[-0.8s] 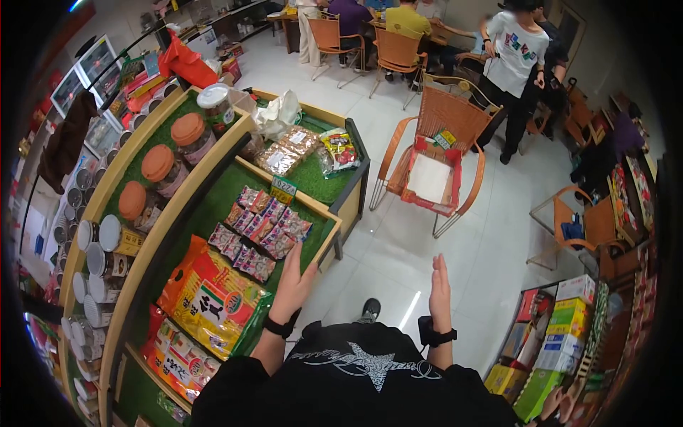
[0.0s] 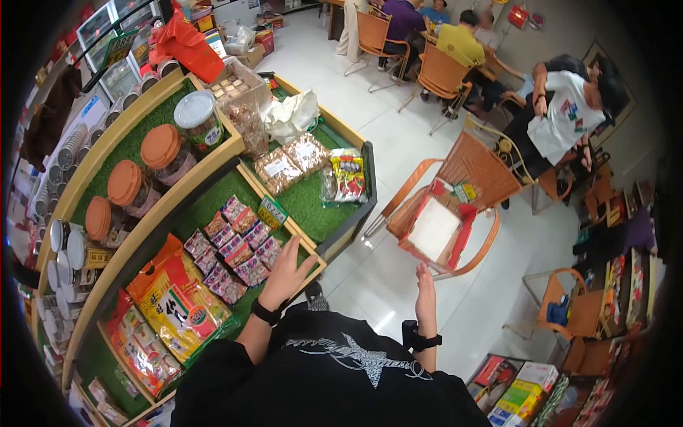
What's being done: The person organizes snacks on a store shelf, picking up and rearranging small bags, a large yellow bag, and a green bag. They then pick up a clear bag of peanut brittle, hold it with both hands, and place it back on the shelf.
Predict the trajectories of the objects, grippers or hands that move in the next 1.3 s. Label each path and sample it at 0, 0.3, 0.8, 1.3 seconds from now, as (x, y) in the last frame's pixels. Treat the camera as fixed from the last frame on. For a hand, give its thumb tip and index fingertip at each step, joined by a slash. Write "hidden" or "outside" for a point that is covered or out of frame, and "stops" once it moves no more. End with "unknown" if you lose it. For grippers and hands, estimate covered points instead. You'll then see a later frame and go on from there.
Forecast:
left hand: (314, 258)/(296, 239) (304, 217)/(286, 199) (313, 184)/(299, 183) (310, 159)/(301, 169)
right hand: (425, 276)/(424, 264) (397, 230)/(396, 223) (350, 159)/(350, 160) (324, 150)/(327, 150)

